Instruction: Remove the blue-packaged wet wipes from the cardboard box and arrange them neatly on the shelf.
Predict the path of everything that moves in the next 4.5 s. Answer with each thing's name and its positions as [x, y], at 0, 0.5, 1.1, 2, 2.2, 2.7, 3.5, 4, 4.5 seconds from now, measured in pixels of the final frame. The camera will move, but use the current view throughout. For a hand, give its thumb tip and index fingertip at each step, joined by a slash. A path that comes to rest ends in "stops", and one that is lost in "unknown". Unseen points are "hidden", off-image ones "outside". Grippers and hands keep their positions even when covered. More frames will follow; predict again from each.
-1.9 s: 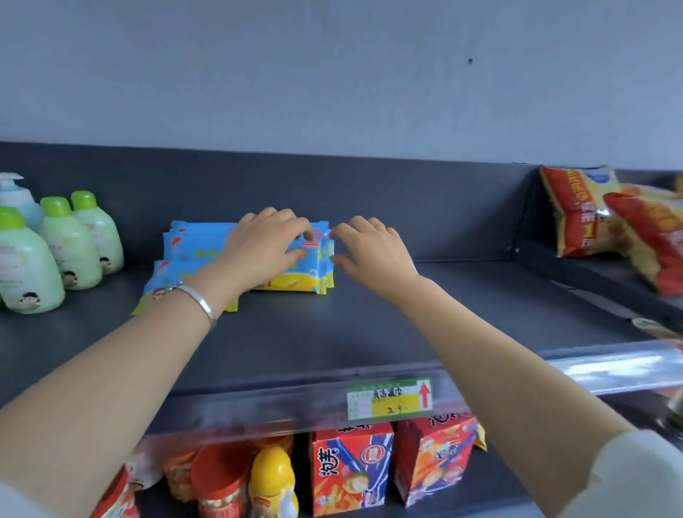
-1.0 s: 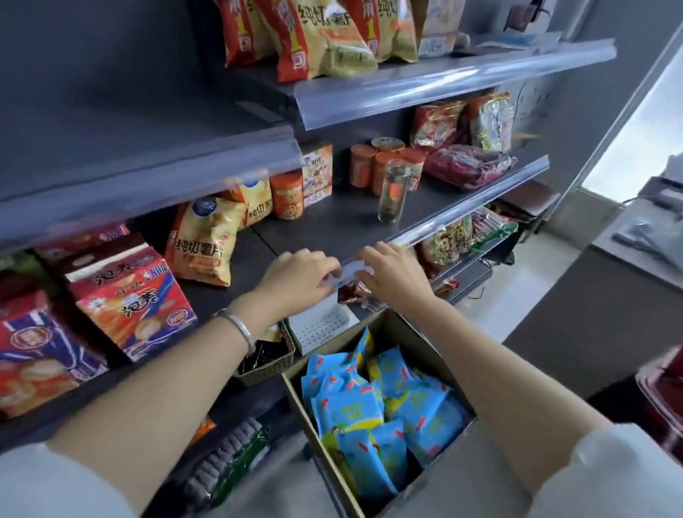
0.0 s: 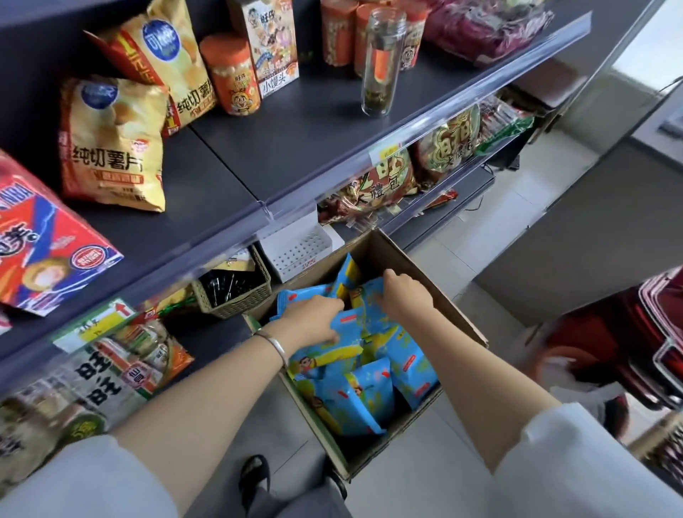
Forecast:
blue wet wipes pack: [329, 342] [320, 299] outside hidden hidden hidden hidden hidden hidden
blue wet wipes pack: [377, 305] [383, 288] outside hidden hidden hidden hidden hidden hidden
left hand: [340, 335]/[335, 318] [337, 289]/[332, 270] [255, 5]/outside unknown
right hand: [377, 291]/[388, 281] [391, 284]/[395, 276] outside unknown

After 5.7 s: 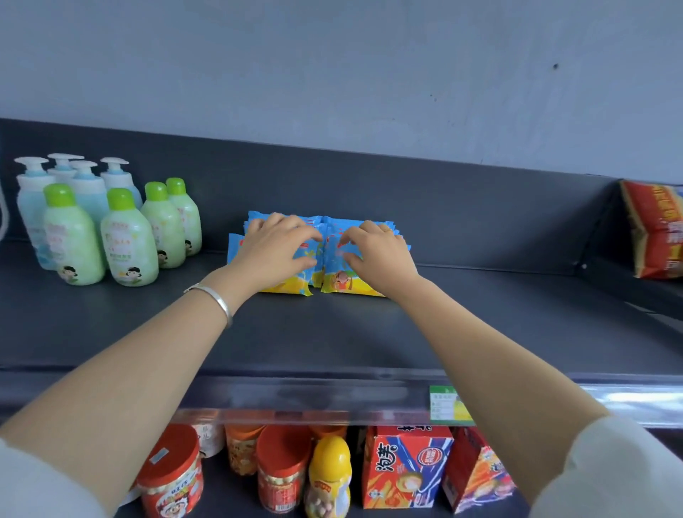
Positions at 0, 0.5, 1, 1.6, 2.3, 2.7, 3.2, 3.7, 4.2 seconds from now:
blue wet wipes pack: [272, 267] [355, 292] [355, 292] [355, 292] [355, 292] [355, 292] [355, 292] [355, 292] hidden
blue wet wipes pack: [361, 265] [461, 300] [461, 300] [461, 300] [461, 300] [461, 300] [461, 300] [461, 300] hidden
blue wet wipes pack: hidden hidden outside outside outside outside outside [566, 271] [285, 269]
blue wet wipes pack: hidden hidden outside outside outside outside outside [622, 295] [374, 266]
left hand: [317, 255]/[323, 232] [566, 305]/[571, 288] outside outside outside outside outside [494, 237]/[525, 218] [258, 250]/[259, 229]
right hand: [348, 250]/[344, 241] [600, 322]/[595, 299] outside outside outside outside outside [650, 268]/[648, 247] [355, 250]/[351, 236]

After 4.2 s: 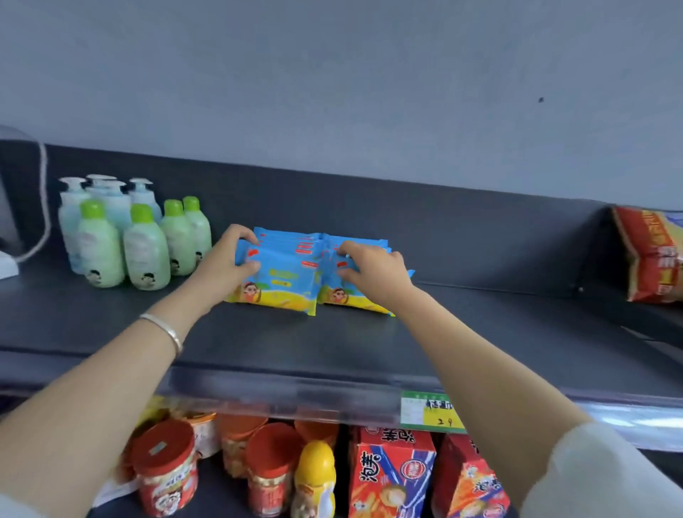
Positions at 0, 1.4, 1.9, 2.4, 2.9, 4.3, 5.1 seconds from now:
left hand: [254, 261]/[256, 242] [392, 292]/[400, 280] outside outside outside outside outside
right hand: [342, 264]/[341, 251] [419, 299]/[417, 272] outside outside outside outside outside

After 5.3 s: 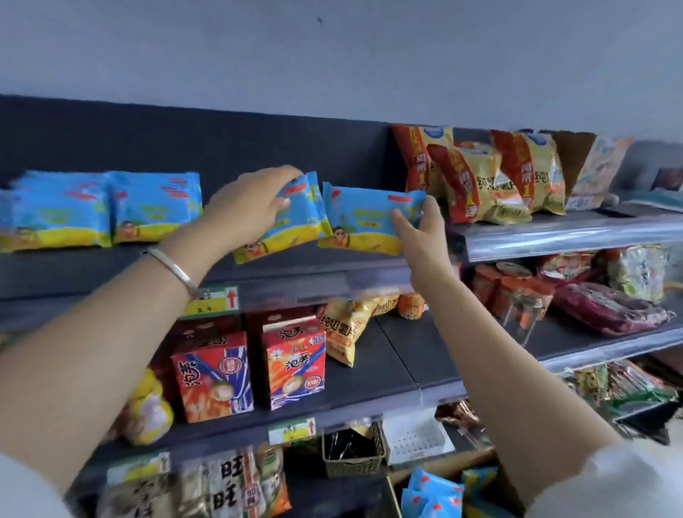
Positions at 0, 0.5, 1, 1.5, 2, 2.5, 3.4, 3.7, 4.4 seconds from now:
blue wet wipes pack: [284, 220] [37, 226] [24, 224] [19, 226] [22, 216] [21, 217] hidden hidden hidden
blue wet wipes pack: [369, 220] [131, 217] [128, 219] [123, 221] [124, 213] [121, 212] hidden hidden hidden
left hand: [286, 195]/[300, 176] [44, 215]/[69, 191] [53, 223]/[71, 181] [69, 239]/[87, 193] [70, 239]/[87, 199] [69, 248]/[84, 204] [398, 320]/[402, 307] [491, 424]/[493, 412] outside
right hand: [395, 210]/[400, 208] [167, 216]/[165, 204] [160, 221]/[170, 190] [152, 233]/[163, 187] [154, 231]/[151, 194] [153, 231]/[145, 195] [432, 337]/[444, 325] [513, 441]/[516, 424] outside

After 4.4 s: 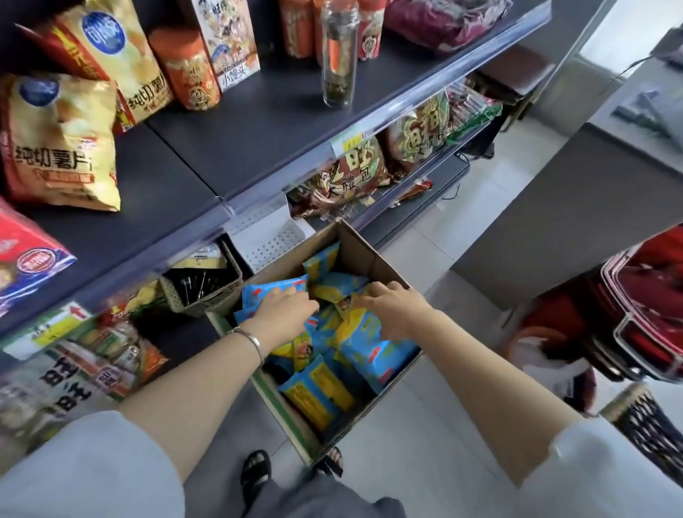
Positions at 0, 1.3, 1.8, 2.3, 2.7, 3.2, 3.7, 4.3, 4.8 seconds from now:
blue wet wipes pack: [286, 331] [274, 257] outside hidden hidden hidden hidden hidden hidden
blue wet wipes pack: [368, 342] [344, 267] outside hidden outside outside outside outside outside
left hand: [303, 317]/[312, 306] [272, 243]/[274, 234] outside unknown
right hand: [382, 325]/[357, 298] [355, 266]/[356, 255] outside unknown

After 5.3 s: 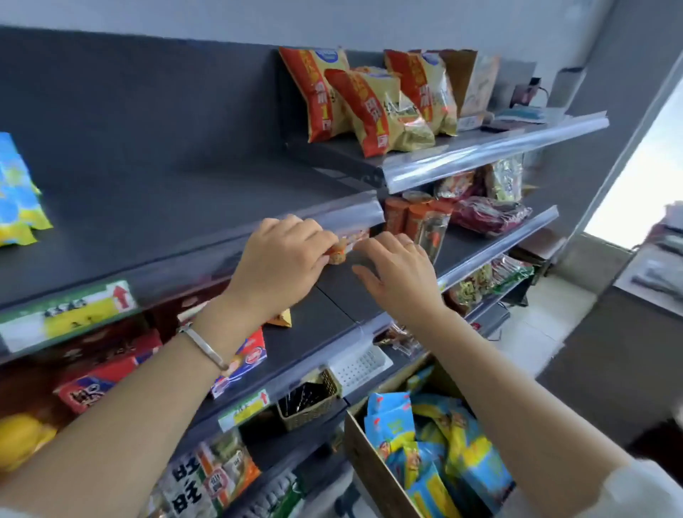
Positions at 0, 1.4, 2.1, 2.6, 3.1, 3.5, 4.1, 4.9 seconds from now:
blue wet wipes pack: [391, 429] [391, 422] [394, 416] [394, 418] [401, 409] [406, 284] [100, 124] outside
blue wet wipes pack: hidden [466, 445] [466, 445] [435, 437] [445, 402] [463, 286] [223, 131] outside
left hand: [323, 255]/[326, 248] [398, 415]/[405, 397] [404, 409]/[399, 394] [405, 413]/[399, 397] [401, 399]/[397, 389] [400, 282]/[398, 261] [68, 118]/[61, 62] outside
right hand: [358, 271]/[362, 257] [500, 445]/[488, 437] [447, 406]/[444, 382] [455, 414]/[481, 414] [445, 403]/[449, 403] [460, 292]/[465, 288] [243, 143]/[241, 109] outside

